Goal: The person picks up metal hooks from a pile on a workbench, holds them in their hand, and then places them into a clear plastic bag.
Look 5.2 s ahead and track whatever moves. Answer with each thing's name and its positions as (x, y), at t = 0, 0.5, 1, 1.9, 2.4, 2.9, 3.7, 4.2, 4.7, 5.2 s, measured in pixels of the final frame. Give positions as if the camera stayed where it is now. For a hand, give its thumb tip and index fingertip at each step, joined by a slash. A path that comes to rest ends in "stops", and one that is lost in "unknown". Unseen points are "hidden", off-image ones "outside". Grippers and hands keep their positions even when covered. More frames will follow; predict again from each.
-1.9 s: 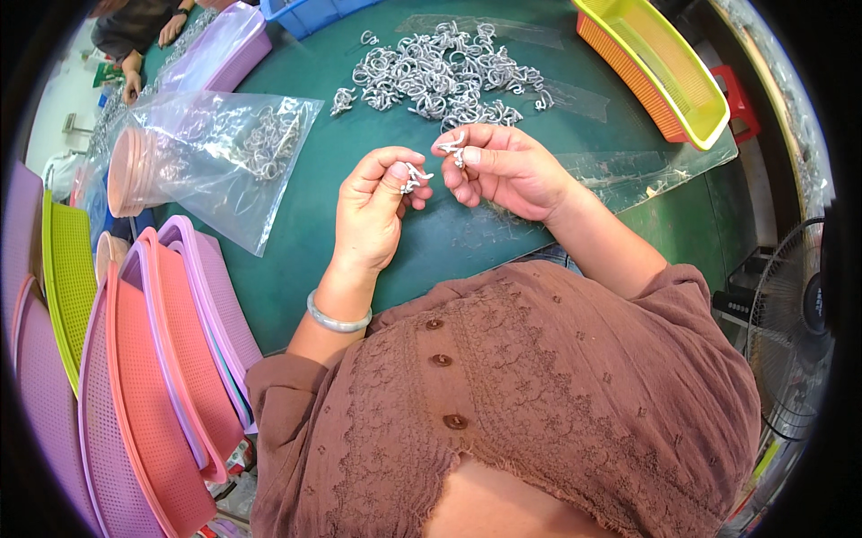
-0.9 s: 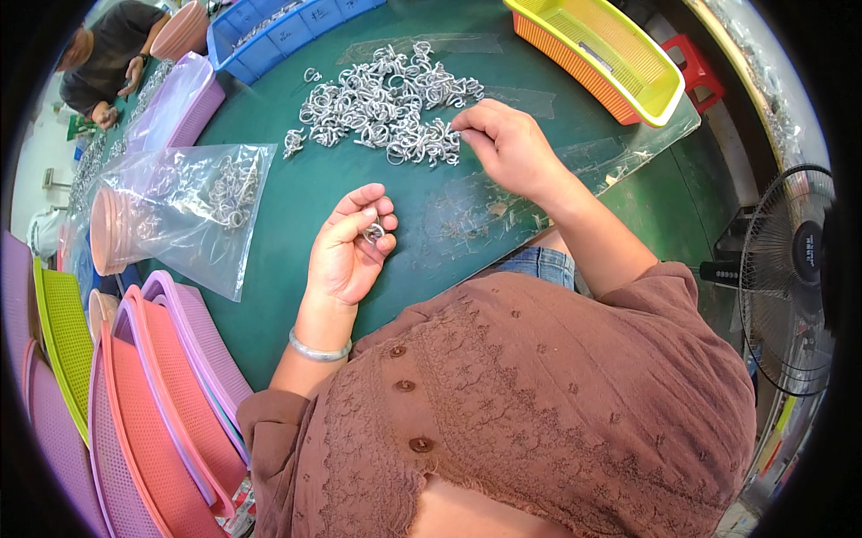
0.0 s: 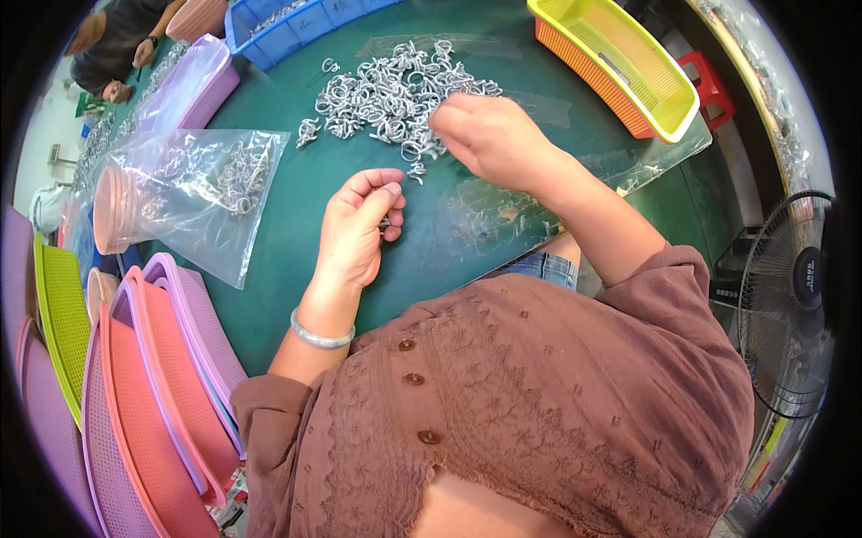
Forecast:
bunch of metal hooks: (385, 223) (371, 201) (366, 204) (356, 217) (353, 216) (350, 215) (364, 224) (371, 229) (339, 214) (342, 232)
silver metal hook: (416, 172) (407, 168) (409, 180) (374, 176) (381, 182) (367, 175) (377, 185) (378, 189) hidden hidden
left hand: (395, 187)/(400, 178) (403, 191)/(399, 174) (393, 190)/(392, 189) (361, 176)/(367, 172) (369, 180)/(374, 176) (350, 175)/(361, 175) (363, 189)/(378, 191) (359, 174)/(390, 201) (315, 180)/(343, 173) (344, 193)/(352, 181)
right hand: (447, 138)/(442, 131) (423, 164)/(405, 146) (422, 168)/(399, 150) (407, 168)/(389, 154) (396, 180)/(388, 169) (394, 183)/(384, 173) (389, 183)/(379, 175) (388, 182)/(387, 189) (410, 176)/(396, 168) (403, 163)/(403, 159)

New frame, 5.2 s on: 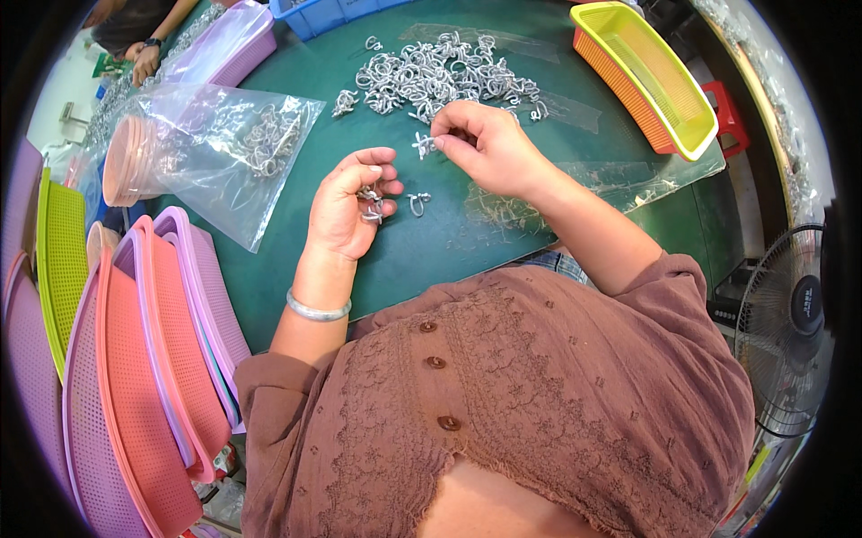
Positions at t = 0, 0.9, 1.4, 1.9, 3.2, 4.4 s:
bunch of metal hooks: (370, 202) hidden hidden hidden (349, 185) (362, 199)
silver metal hook: (424, 145) (423, 158) (421, 158) (423, 166) (392, 183) hidden
left hand: (379, 163)/(387, 153) (410, 164)/(411, 154) (412, 163)/(416, 162) (409, 162)/(417, 166) (321, 155)/(350, 151) (339, 173)/(364, 164)
right hand: (441, 142)/(442, 138) (431, 143)/(427, 141) (430, 145)/(426, 144) (428, 155)/(428, 155) (418, 174)/(403, 159) (440, 201)/(421, 193)

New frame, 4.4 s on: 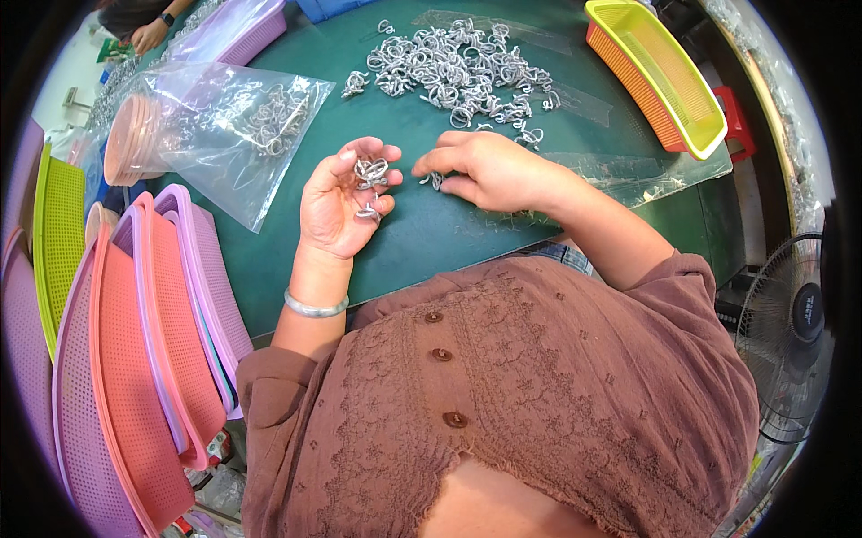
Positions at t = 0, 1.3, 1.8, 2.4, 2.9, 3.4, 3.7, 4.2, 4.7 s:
bunch of metal hooks: (370, 180) (419, 186) (444, 187) (456, 194) (458, 201) (459, 201) (465, 194) (473, 189) (464, 193)
silver metal hook: hidden (530, 135) (530, 135) (537, 153) (558, 160) (552, 139) (516, 147) hidden hidden
silver metal hook: hidden hidden hidden (536, 160) (547, 165) (558, 157) (558, 157) (558, 157) (535, 145)
left hand: (348, 152)/(374, 145) (402, 145)/(435, 154) (429, 147)/(454, 156) (456, 168)/(473, 163) (465, 176)/(477, 174) (471, 169)/(483, 173) (469, 142)/(498, 163) (471, 145)/(495, 162) (471, 154)/(488, 154)
right hand: (449, 186)/(430, 177) (543, 118)/(532, 103) (540, 152)/(542, 145) (545, 146)/(543, 145) (564, 154)/(567, 154) (545, 140)/(548, 142) (518, 139)/(515, 135) (531, 125)/(515, 110) (544, 166)/(540, 154)

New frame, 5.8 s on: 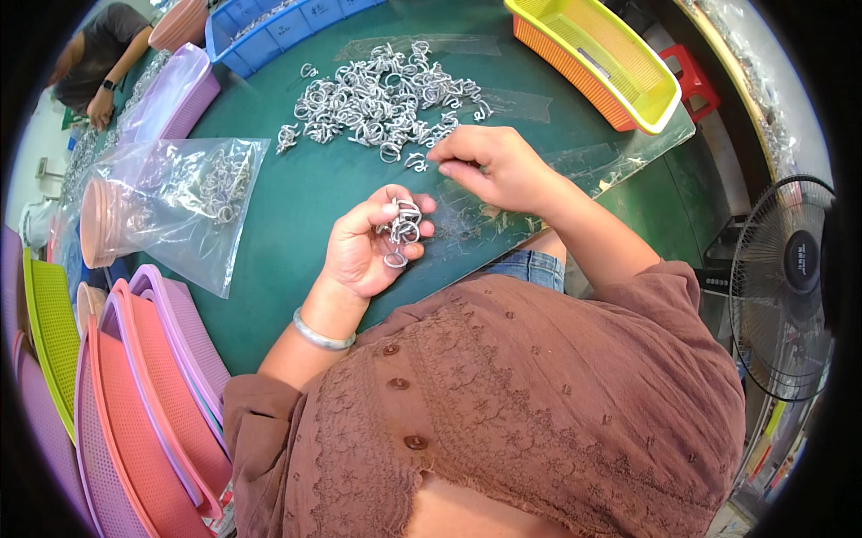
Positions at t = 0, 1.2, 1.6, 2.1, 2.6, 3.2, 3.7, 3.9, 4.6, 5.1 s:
bunch of metal hooks: (401, 227) (394, 231) (392, 221) (382, 223) stops
silver metal hook: (416, 163) (405, 180) hidden hidden hidden hidden hidden hidden hidden hidden
silver metal hook: hidden hidden hidden hidden (430, 143) (406, 151) (392, 169) (387, 174) hidden hidden
silver metal hook: hidden hidden hidden hidden hidden hidden hidden hidden (419, 166) (397, 181)
left hand: (390, 199)/(406, 196) (390, 190)/(402, 184) (378, 193)/(395, 191) (357, 189)/(387, 192) (361, 181)/(389, 181) (370, 185)/(394, 175) (370, 177)/(397, 171) (365, 174)/(395, 172) (363, 189)/(384, 178) (367, 187)/(397, 175)
right hand: (447, 171)/(436, 160) (440, 202)/(425, 190) (445, 187)/(436, 178) (438, 138)/(435, 132) (440, 138)/(431, 128) (417, 143)/(406, 140) (406, 152)/(398, 153) (402, 156)/(393, 160) (431, 161)/(423, 156) (424, 181)/(420, 174)

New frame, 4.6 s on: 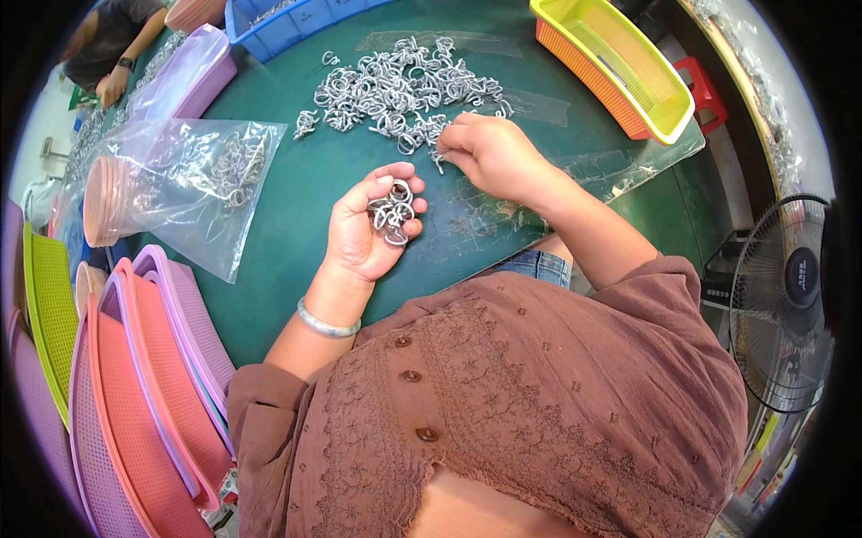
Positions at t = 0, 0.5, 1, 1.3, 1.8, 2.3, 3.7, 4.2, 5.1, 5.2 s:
silver metal hook: (438, 160) (419, 173) hidden hidden hidden hidden hidden hidden hidden hidden
silver metal hook: hidden hidden hidden hidden (432, 109) (410, 155) hidden hidden hidden hidden
right hand: (450, 156)/(443, 151) (445, 175)/(442, 167) (448, 143)/(442, 134) (438, 122)/(439, 117) (441, 108)/(435, 108) (433, 156)/(427, 154) (434, 135)/(428, 129) (431, 152)/(417, 143) (439, 138)/(432, 135) (440, 130)/(432, 127)

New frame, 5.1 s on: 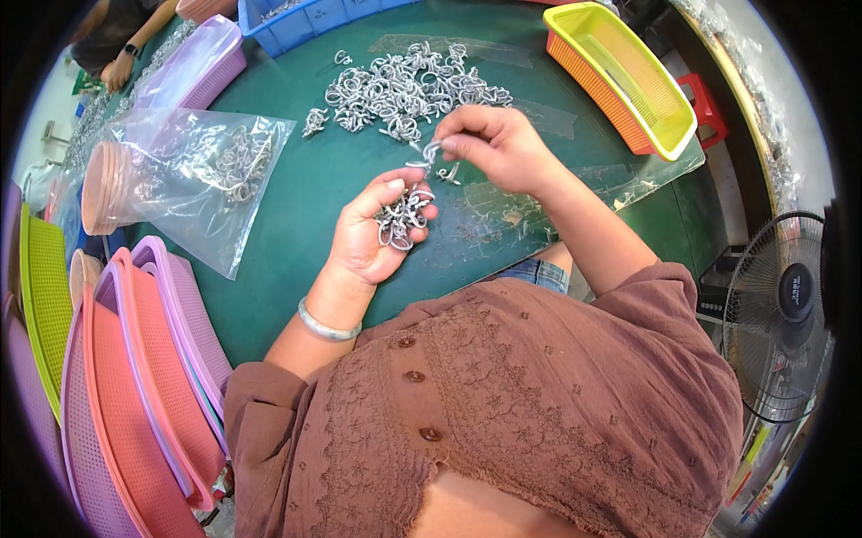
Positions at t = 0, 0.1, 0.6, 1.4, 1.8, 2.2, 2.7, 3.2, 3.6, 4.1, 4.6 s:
silver metal hook: (430, 153) (432, 140) (445, 134) hidden hidden hidden hidden hidden hidden hidden hidden
silver metal hook: hidden hidden hidden hidden hidden (432, 169) (432, 169) (432, 169) (446, 164) (460, 160) (447, 177)
left hand: (393, 182)/(413, 174) (393, 183)/(413, 176) (394, 184)/(419, 179) (391, 185)/(410, 183) (389, 185)/(407, 182) (396, 184)/(418, 187) (394, 173)/(434, 189) (392, 172)/(435, 191) (393, 174)/(429, 189) (406, 197)/(423, 188) (406, 186)/(429, 186)
right hand: (450, 144)/(444, 140) (452, 136)/(445, 133) (451, 131)/(446, 132) (463, 174)/(454, 166) (466, 178)/(461, 174) (463, 171)/(457, 167) (455, 181)/(447, 176) (454, 174)/(445, 170) (467, 162)/(449, 151) (477, 171)/(472, 158) (465, 193)/(460, 183)

